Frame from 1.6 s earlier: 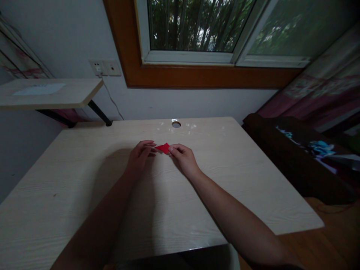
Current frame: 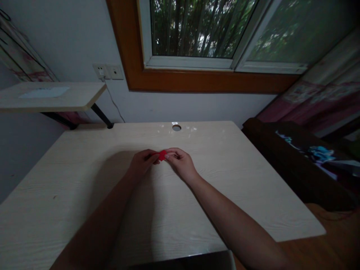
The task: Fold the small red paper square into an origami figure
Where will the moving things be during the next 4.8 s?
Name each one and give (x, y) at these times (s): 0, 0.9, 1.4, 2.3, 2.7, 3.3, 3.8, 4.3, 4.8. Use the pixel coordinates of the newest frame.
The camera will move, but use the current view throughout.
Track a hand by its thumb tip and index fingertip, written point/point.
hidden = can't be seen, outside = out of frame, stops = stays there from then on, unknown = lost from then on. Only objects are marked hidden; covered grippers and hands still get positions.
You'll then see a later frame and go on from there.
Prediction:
left hand: (159, 155)/(159, 157) (154, 150)/(154, 154) (152, 149)/(153, 153) (151, 149)/(152, 152) (151, 149)/(152, 152) (151, 148)/(152, 151) (155, 151)/(155, 154) stops

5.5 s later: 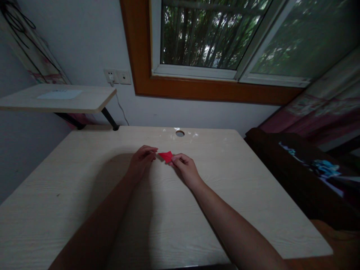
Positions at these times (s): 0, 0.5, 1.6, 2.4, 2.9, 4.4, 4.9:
left hand: (156, 153)/(157, 151) (163, 163)/(164, 155) (164, 164)/(164, 157) (164, 165)/(164, 158) (164, 164)/(163, 158) (158, 156)/(160, 155) (156, 154)/(157, 154)

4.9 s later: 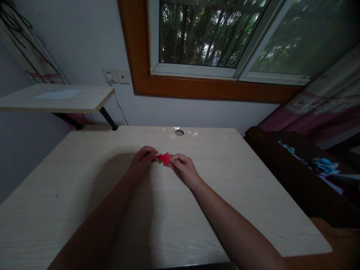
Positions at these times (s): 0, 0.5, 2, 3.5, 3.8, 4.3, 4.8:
left hand: (155, 154)/(156, 154) (155, 154)/(157, 154) (162, 159)/(160, 163) (160, 157)/(158, 162) (161, 158)/(159, 162) (162, 160)/(159, 161) (166, 166)/(163, 158)

